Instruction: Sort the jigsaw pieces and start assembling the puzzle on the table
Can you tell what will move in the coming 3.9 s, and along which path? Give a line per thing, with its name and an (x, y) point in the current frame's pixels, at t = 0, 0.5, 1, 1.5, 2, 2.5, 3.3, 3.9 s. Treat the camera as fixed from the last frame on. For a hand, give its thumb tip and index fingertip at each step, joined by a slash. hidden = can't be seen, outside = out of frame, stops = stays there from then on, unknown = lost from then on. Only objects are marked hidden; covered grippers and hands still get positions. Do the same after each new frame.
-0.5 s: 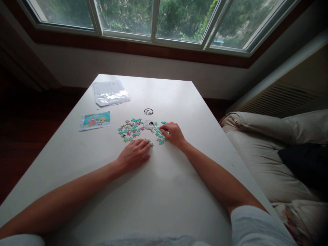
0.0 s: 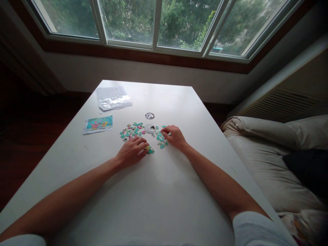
small dark jigsaw piece: hidden hidden hidden hidden (145, 129) (149, 138) (147, 144) (149, 146)
left hand: (147, 151)/(150, 148) (141, 142)/(142, 133) (141, 143)/(142, 133) (140, 143)/(143, 133) (137, 140)/(143, 137) (140, 141)/(144, 141) (143, 145)/(145, 142) (140, 151)/(143, 151)
right hand: (163, 133)/(162, 135) (157, 135)/(156, 136) (146, 129)/(143, 128) (142, 128)/(143, 127) (146, 129)/(145, 128) (152, 139)/(150, 138) (149, 144)/(149, 143) (152, 146)/(151, 147)

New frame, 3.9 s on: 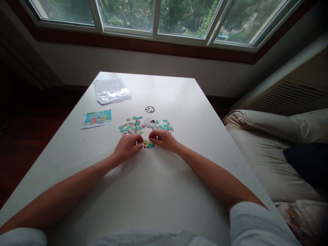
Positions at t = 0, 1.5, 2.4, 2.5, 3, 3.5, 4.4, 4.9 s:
left hand: (139, 145)/(142, 144) (141, 146)/(144, 146) (145, 150)/(149, 147) (145, 150)/(148, 148) (145, 150)/(148, 149) stops
right hand: (151, 140)/(151, 140) (149, 147)/(148, 142) (170, 124)/(168, 125) (173, 123)/(172, 123) (172, 130)/(172, 127) (173, 129)/(173, 129) (171, 127)/(168, 124) (158, 136)/(155, 136)

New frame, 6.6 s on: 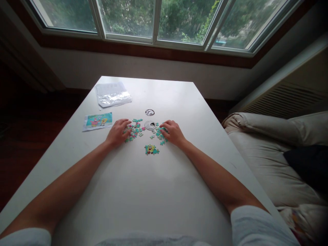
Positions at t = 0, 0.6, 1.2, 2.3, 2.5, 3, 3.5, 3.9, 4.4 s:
small dark patterned jigsaw piece: hidden hidden hidden (138, 127) (144, 133) (147, 136) (149, 146) stops
left hand: (131, 129)/(132, 123) (139, 131)/(140, 122) (135, 128)/(136, 125) (138, 128)/(137, 126) (145, 132)/(143, 131) (150, 136)/(147, 136) (149, 148)/(151, 147) stops
right hand: (161, 130)/(160, 128) (151, 137)/(155, 124) (153, 134)/(156, 123) (157, 130)/(157, 123) (153, 136)/(151, 132) (152, 142)/(149, 141) (156, 153)/(154, 152) (154, 156)/(153, 156) (154, 156)/(156, 157)

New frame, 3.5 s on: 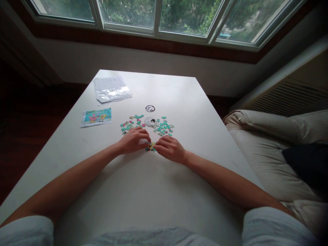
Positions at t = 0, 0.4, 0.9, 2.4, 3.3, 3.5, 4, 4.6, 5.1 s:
joined yellow and teal puzzle section: (151, 147) (153, 145) (152, 145) (154, 142) (150, 144) (150, 145) (149, 144) (150, 142) (150, 140)
left hand: (149, 145)/(151, 144) (149, 145)/(150, 144) (149, 144)/(149, 144) (145, 146)/(151, 142) (138, 135)/(139, 131) (139, 135)/(138, 132) (138, 135)/(137, 131) (142, 137)/(145, 132) (144, 136)/(146, 134)

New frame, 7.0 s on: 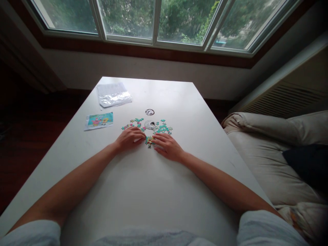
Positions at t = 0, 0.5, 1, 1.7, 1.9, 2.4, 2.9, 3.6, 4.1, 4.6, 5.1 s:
left hand: (143, 138)/(147, 140) (142, 136)/(146, 135) (138, 132)/(141, 132) (132, 126)/(135, 125) (136, 127)/(136, 121) (143, 131)/(145, 121) (143, 132)/(146, 122) (142, 138)/(145, 125) (144, 131)/(146, 121) (140, 125)/(144, 119) (138, 130)/(140, 131)
right hand: (156, 147)/(151, 140) (157, 130)/(156, 128) (153, 128)/(152, 126) (149, 131)/(148, 130) (150, 131)/(148, 129) (156, 133)/(156, 123) (156, 132)/(155, 124) (157, 136)/(155, 126) (156, 133)/(155, 122) (160, 126)/(159, 118) (160, 126)/(158, 121)

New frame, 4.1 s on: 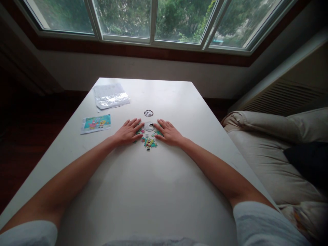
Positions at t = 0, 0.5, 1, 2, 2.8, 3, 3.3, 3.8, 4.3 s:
left hand: (142, 135)/(145, 124) (138, 129)/(142, 123) (137, 134)/(139, 134) (140, 130)/(142, 128) (140, 131)/(141, 128) (140, 131)/(143, 129) (140, 131)/(141, 128) (141, 131)/(141, 130) (124, 128)/(124, 127)
right hand: (155, 137)/(154, 124) (159, 129)/(158, 121) stops

